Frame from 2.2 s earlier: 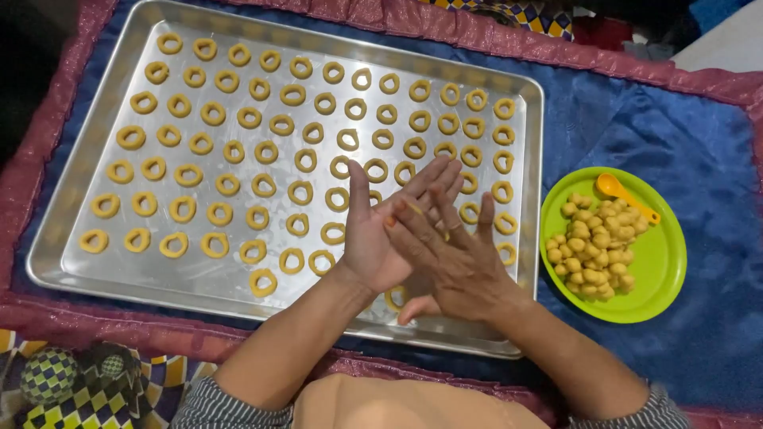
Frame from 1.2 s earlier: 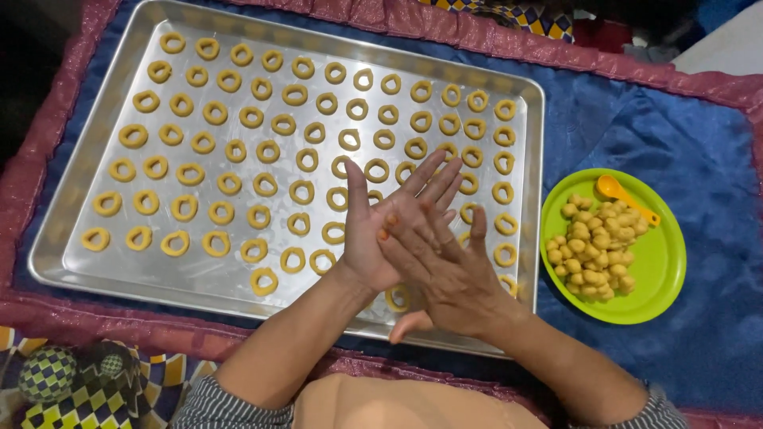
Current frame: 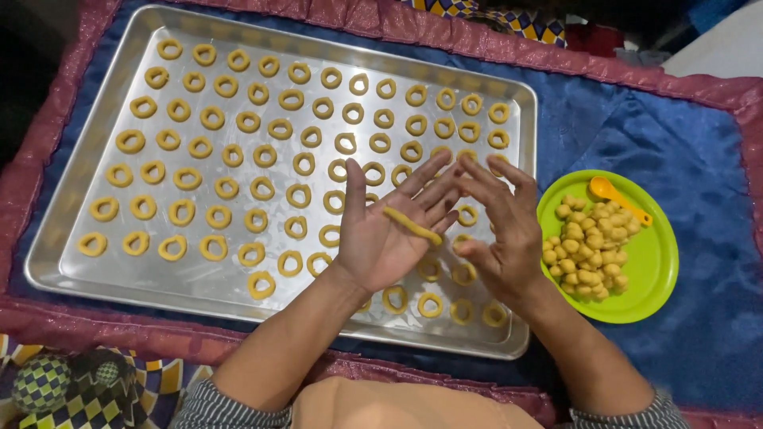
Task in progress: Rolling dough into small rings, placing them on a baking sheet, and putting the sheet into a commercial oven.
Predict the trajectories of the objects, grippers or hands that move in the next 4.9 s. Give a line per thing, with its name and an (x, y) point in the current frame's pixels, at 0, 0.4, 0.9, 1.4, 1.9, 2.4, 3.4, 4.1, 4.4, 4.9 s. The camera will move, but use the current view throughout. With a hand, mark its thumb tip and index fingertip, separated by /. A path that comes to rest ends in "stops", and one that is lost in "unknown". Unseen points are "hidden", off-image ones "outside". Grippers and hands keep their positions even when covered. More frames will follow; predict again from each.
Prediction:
yellow dough piece: (412, 225) (418, 231) (436, 207) (452, 199) (446, 224) (447, 221) (356, 225) (210, 284) (215, 281) (219, 281)
left hand: (350, 161)/(447, 152) (408, 221)/(445, 163) (422, 229)/(435, 188) (424, 196)/(421, 180) (442, 211)/(434, 178) (443, 214)/(450, 203) (345, 232)/(336, 196) (200, 288)/(191, 267) (206, 288)/(199, 262) (219, 295)/(219, 290)
right hand: (459, 252)/(458, 181) (425, 239)/(430, 232) (470, 215)/(463, 196) (485, 198)/(471, 184) (458, 213)/(464, 195) (454, 213)/(454, 204) (358, 214)/(363, 210) (219, 277)/(221, 269) (225, 277)/(225, 274) (227, 286)/(223, 284)

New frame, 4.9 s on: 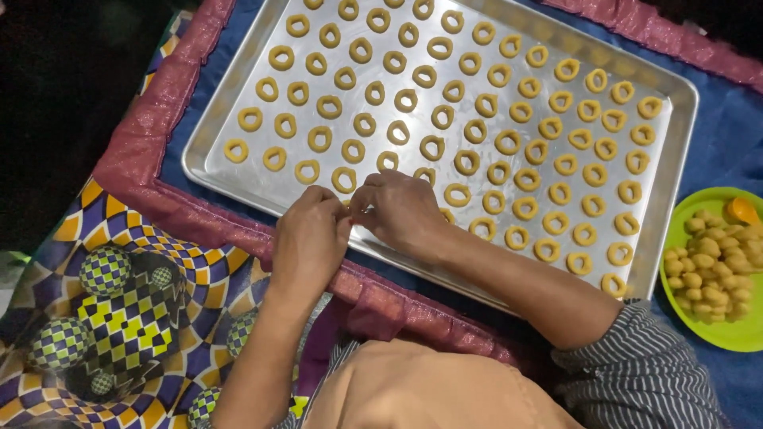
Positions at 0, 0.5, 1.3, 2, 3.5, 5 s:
yellow dough piece: hidden hidden hidden outside (625, 176) (637, 192)
left hand: (344, 222)/(344, 218) (361, 193)/(351, 168) (661, 207)/(658, 170) (658, 192)/(658, 186) (562, 109)/(648, 104) (568, 121)/(655, 133)
right hand: (359, 215)/(356, 213) (398, 222)/(399, 219) (752, 244)/(745, 228) outside (610, 267)/(623, 171) (669, 259)/(685, 136)

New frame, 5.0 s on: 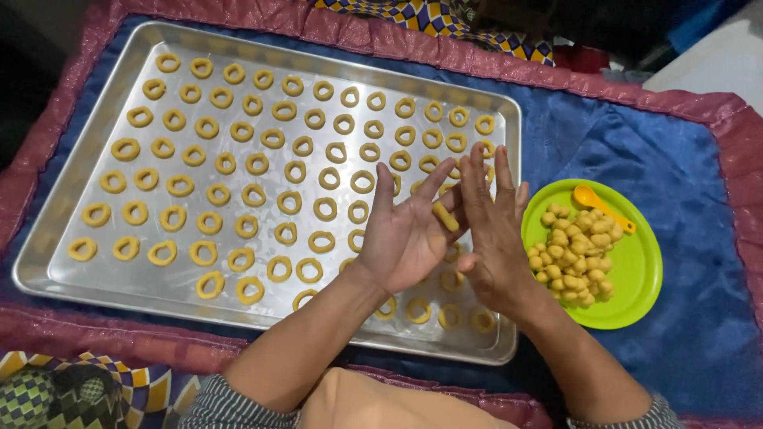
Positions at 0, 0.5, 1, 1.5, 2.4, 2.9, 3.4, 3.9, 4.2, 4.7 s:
yellow dough piece: (445, 216) (419, 220) (425, 218) (426, 220) (427, 224) (409, 214) (407, 217) (404, 221) (407, 219) (413, 213)
left hand: (376, 165)/(457, 159) (359, 161)/(446, 150) stops
right hand: (461, 278)/(466, 160) (397, 309)/(424, 196) (403, 284)/(429, 175) (395, 323)/(402, 213) (411, 294)/(427, 181) (402, 297)/(408, 193) (384, 340)/(378, 236) (394, 306)/(402, 200) (400, 300)/(406, 192) (405, 305)/(419, 196)

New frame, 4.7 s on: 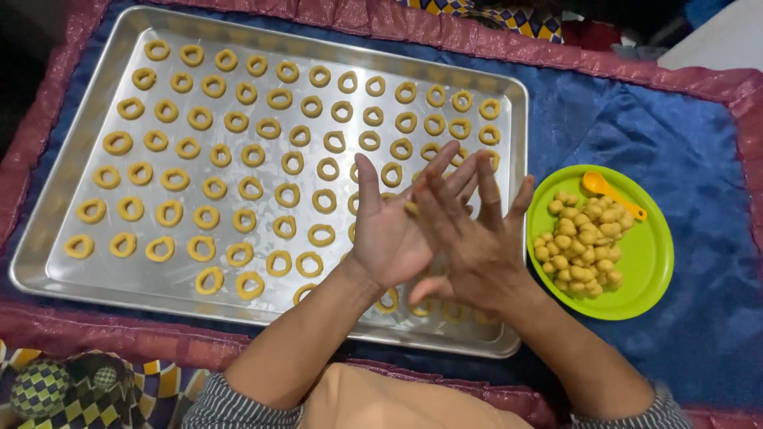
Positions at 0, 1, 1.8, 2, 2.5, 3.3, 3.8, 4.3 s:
yellow dough piece: (412, 209) hidden (466, 198) (453, 190) (454, 198) (455, 206) (416, 202) (210, 258)
left hand: (359, 154)/(460, 144) (361, 156)/(457, 151) (468, 208)/(468, 200) (455, 194)/(451, 183) (442, 187)/(441, 169) (445, 204)/(452, 190) (408, 210)/(409, 186) (188, 265)/(179, 241)
right hand: (404, 304)/(418, 190) (393, 320)/(394, 208) (479, 195)/(472, 180) (440, 224)/(449, 194) (481, 198)/(478, 180) (458, 200)/(460, 186) (420, 193)/(422, 188) (218, 248)/(215, 243)

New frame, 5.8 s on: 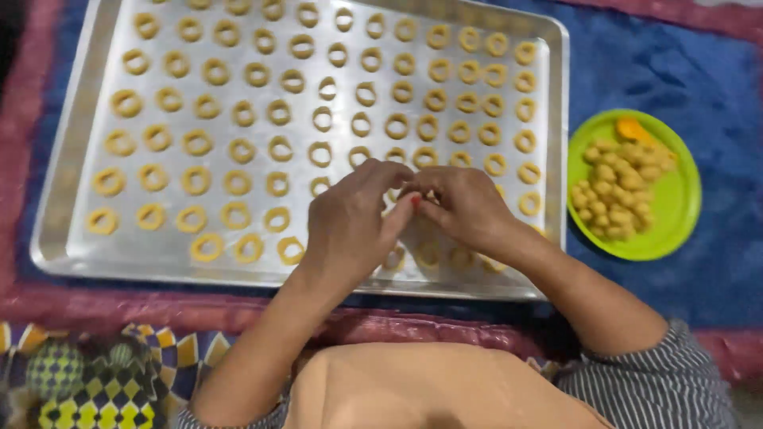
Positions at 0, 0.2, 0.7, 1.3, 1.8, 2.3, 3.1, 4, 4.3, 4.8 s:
yellow dough piece: hidden hidden hidden (502, 170) (520, 142) (530, 152) (507, 145) hidden hidden (486, 144)
left hand: (415, 199)/(409, 179) (481, 202)/(479, 183) (561, 170)/(565, 166) (471, 96)/(536, 93) (526, 139)/(530, 126) (536, 144)/(540, 120) (446, 100)/(517, 75) (412, 83)/(503, 62) (417, 84)/(520, 74) (426, 81)/(530, 72)
right hand: (413, 204)/(408, 196) (534, 174)/(535, 168) (628, 196)/(624, 189) (506, 166)/(509, 161) (577, 124)/(595, 107) (544, 151)/(551, 105) (470, 213)/(524, 104) (444, 276)/(453, 167) (447, 277)/(451, 171) (472, 225)/(488, 117)

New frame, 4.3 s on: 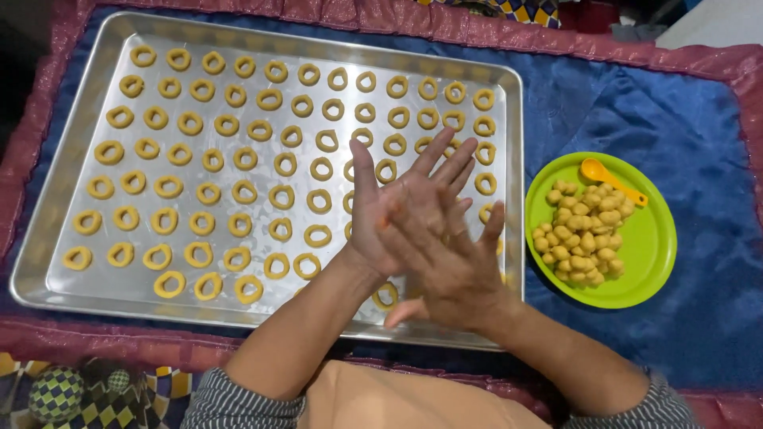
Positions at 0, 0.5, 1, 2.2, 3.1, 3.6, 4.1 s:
yellow dough piece: hidden (419, 197) hidden (416, 208) (410, 205) stops
right hand: (381, 329)/(380, 224) (407, 277)/(423, 170) (389, 309)/(387, 203) (401, 286)/(415, 173) (388, 297)/(390, 190) (407, 301)/(413, 182) (403, 289)/(406, 178)

